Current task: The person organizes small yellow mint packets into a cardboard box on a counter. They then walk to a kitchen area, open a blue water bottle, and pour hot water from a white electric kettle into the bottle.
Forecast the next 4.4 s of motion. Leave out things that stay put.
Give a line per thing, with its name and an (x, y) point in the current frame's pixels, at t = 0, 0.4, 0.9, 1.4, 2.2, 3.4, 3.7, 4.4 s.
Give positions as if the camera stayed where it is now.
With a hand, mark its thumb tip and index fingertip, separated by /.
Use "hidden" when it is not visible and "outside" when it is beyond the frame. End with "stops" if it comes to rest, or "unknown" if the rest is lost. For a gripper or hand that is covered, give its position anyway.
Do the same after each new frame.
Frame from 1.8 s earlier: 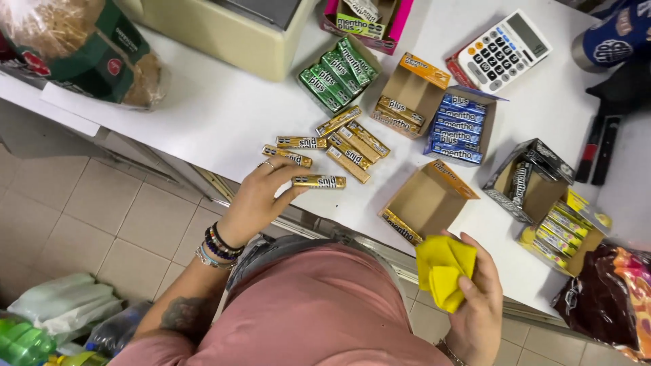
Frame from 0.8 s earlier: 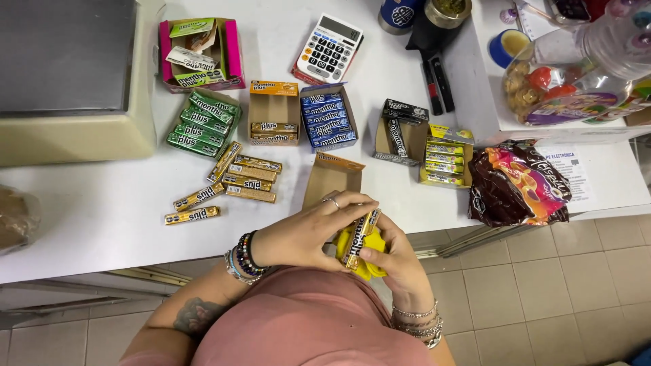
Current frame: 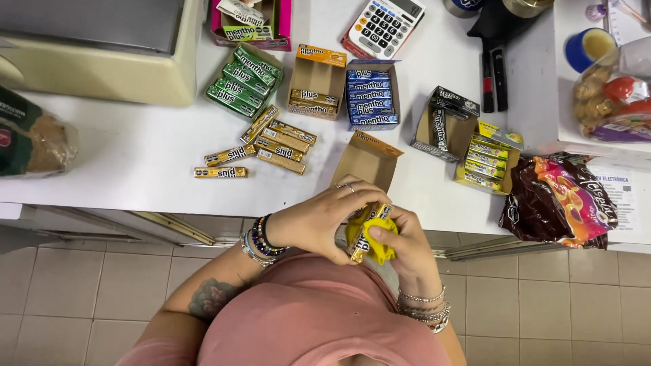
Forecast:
yellow cloth: (376, 239) (397, 236) (367, 247) (383, 230) (420, 199) (434, 195) (371, 201) (318, 229)
yellow Mentho Plus mint packet: (368, 232) (375, 247) (377, 226) (369, 233) (352, 177) (352, 195) stops
yellow Mentho Plus mint packet: (221, 173) (221, 173) (221, 173) (221, 173) (221, 173) (221, 173) (225, 174) (307, 189)
left hand: (354, 261)/(391, 200) (356, 288)/(396, 216) (362, 265)/(395, 187) (355, 268)/(392, 201) (349, 200)/(375, 160) (226, 151)/(219, 146) (213, 185)/(205, 175) (307, 204)/(310, 170)
right hand: (367, 229)/(365, 221) (401, 226)/(371, 213) (366, 255)/(354, 225) (391, 217)/(369, 206) (423, 178)/(409, 181) (456, 178)/(452, 181) (393, 198)/(382, 170) (310, 219)/(322, 215)

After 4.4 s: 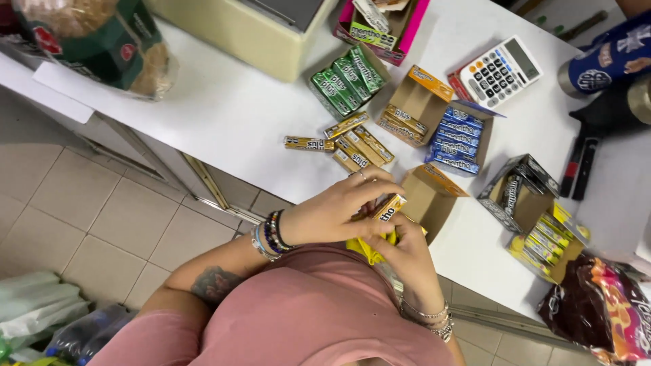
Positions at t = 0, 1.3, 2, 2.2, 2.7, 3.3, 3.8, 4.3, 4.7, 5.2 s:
yellow cloth: (369, 246) (417, 269) (467, 289) (481, 293) (457, 272) (462, 259) (338, 200) (317, 205) (363, 227) (398, 269)
yellow Mentho Plus mint packet: (387, 209) (426, 255) (418, 213) (424, 206) (411, 216) stops
yellow Mentho Plus mint packet: (309, 144) (309, 144) (309, 144) (309, 144) (309, 144) (302, 147) (295, 156) (314, 177) (346, 220) (397, 271)
left hand: (392, 227)/(402, 194) (401, 292)/(461, 230) (421, 227)/(444, 191) (427, 215)/(444, 198) (412, 218)/(428, 215) (286, 158)/(284, 141) (277, 129)/(292, 126) (290, 214)/(329, 148) (324, 254)/(377, 183) (379, 316)/(425, 230)
right hand: (365, 234)/(377, 234) (397, 275)/(400, 251) (473, 275)/(468, 265) (487, 282)/(484, 273) (452, 261)/(455, 253) (476, 268)/(489, 246) (344, 195)/(341, 175) (305, 199)/(310, 187) (377, 213)/(361, 196) (402, 278)/(375, 241)

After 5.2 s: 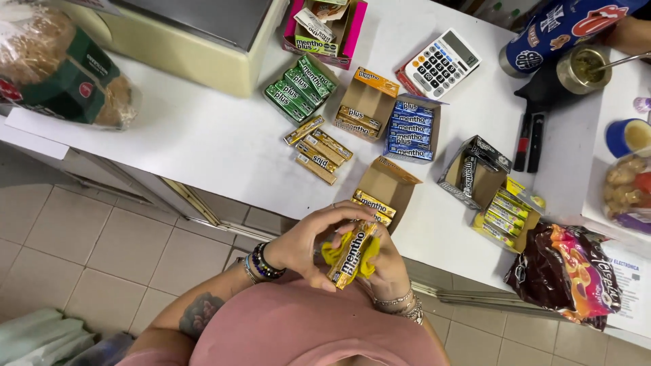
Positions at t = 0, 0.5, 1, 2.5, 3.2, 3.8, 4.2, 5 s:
yellow cloth: (360, 254) (392, 249) (426, 266) (377, 239) (362, 240) (365, 266) (364, 251) (380, 268)
yellow Mentho Plus mint packet: (352, 254) (376, 185) (391, 190) (378, 193) stops
yellow Mentho Plus mint packet: (315, 169) (315, 169) (315, 169) (319, 169) (366, 221) (374, 229) (376, 262) (376, 244)
left hand: (332, 295)/(372, 214) (360, 204)/(381, 163) (383, 196)/(390, 194) (307, 183)/(316, 160) (347, 238)/(384, 198) (363, 273)/(394, 203) (352, 297)/(402, 227) (366, 275)/(402, 239)
right hand: (362, 262)/(339, 232) (389, 237)/(382, 224) (428, 254)/(426, 248) (389, 235)/(386, 214) (346, 240)/(360, 237) (355, 270)/(350, 239) (391, 235)/(370, 232) (389, 244)/(370, 232)

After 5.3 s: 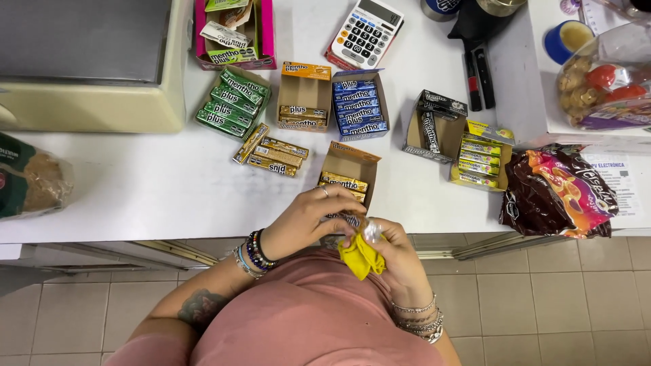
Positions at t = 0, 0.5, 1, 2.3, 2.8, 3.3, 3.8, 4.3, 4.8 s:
yellow cloth: (361, 256) (402, 239) (391, 235) (293, 226) (286, 229) (255, 246) (358, 247) (385, 207) (380, 185)
yellow Mentho Plus mint packet: (356, 224) (354, 168) stops
yellow Mentho Plus mint packet: (272, 166) (272, 166) (272, 166) (266, 204) (277, 222) (262, 229) (322, 186) (354, 161) (351, 162)
left hand: (353, 227)/(364, 208) (347, 175)/(346, 163) (342, 164)/(342, 167) (256, 175)/(255, 169) (258, 255)/(281, 186) (243, 273)/(272, 191) (298, 177)/(317, 177) (341, 154)/(340, 145) (332, 160)/(344, 155)
right hand: (362, 232)/(348, 229) (402, 218)/(391, 214) (388, 218)/(380, 214) (288, 217)/(287, 198) (269, 216)/(277, 211) (258, 256)/(254, 224) (350, 247)/(342, 225) (385, 213)/(374, 192) (381, 192)/(370, 169)

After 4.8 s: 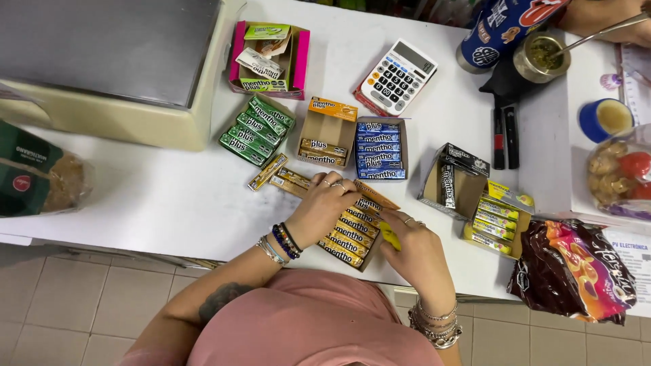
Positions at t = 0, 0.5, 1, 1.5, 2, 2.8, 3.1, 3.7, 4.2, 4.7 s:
yellow cloth: (390, 236) (382, 237) (385, 244) (390, 226) (385, 244) (395, 263) (327, 264) (386, 300) (400, 321) (370, 317)
yellow Mentho Plus mint packet: (267, 172) (267, 172) (267, 172) (267, 172) (267, 172) (256, 178) (323, 233) (364, 305) (395, 324) (389, 307)
left hand: (346, 200)/(358, 197) (337, 204)/(353, 202) (353, 224)/(366, 216) (367, 251)/(367, 220) (368, 250)/(360, 231) (248, 198)/(241, 186) (307, 257)/(304, 236) (360, 341)/(383, 278) outside/(419, 301) (373, 358)/(408, 275)
right hand: (390, 243)/(382, 217) (387, 246)/(379, 218) (387, 248)/(379, 221) (379, 248)/(366, 218) (386, 252)/(377, 221) (395, 255)/(382, 229) (315, 261)/(319, 242) (383, 289)/(368, 266) (417, 314)/(392, 292) (390, 335)/(374, 291)

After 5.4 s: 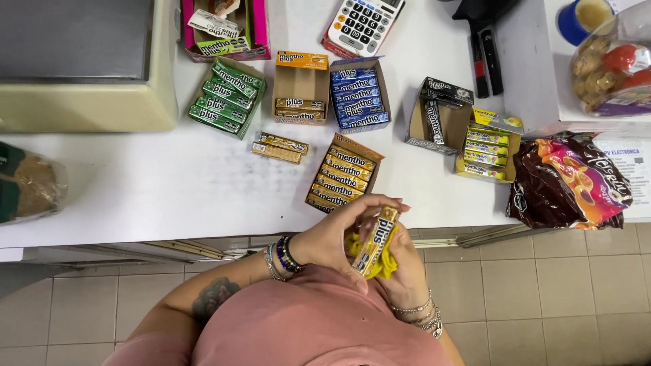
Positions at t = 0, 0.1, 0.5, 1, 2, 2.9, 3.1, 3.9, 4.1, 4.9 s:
yellow cloth: (378, 256) (365, 262) (401, 232) (385, 233) (401, 220) (366, 241) (374, 249) (375, 263) (390, 268) (379, 268)
yellow Mentho Plus mint packet: (374, 242) (367, 223) (328, 193) (333, 207) stops
yellow Mentho Plus mint packet: (277, 153) (277, 153) (277, 153) (277, 153) (278, 153) (352, 225) (364, 231) (388, 250) (388, 275) (387, 261)
left hand: (366, 296)/(397, 204) (371, 277)/(386, 184) (353, 211)/(331, 171) (324, 203)/(324, 193) (264, 165)/(264, 146) (345, 253)/(371, 194) (344, 254)/(381, 202) (379, 285)/(404, 219) (369, 325)/(415, 240) (380, 304)/(409, 227)
right hand: (401, 227)/(371, 230) (371, 252)/(356, 226) (395, 221)/(393, 205) (372, 227)/(372, 209) (419, 200)/(401, 195) (344, 237)/(371, 241) (352, 244)/(370, 244) (378, 285)/(359, 239) (409, 279)/(370, 248) (394, 260)/(373, 237)

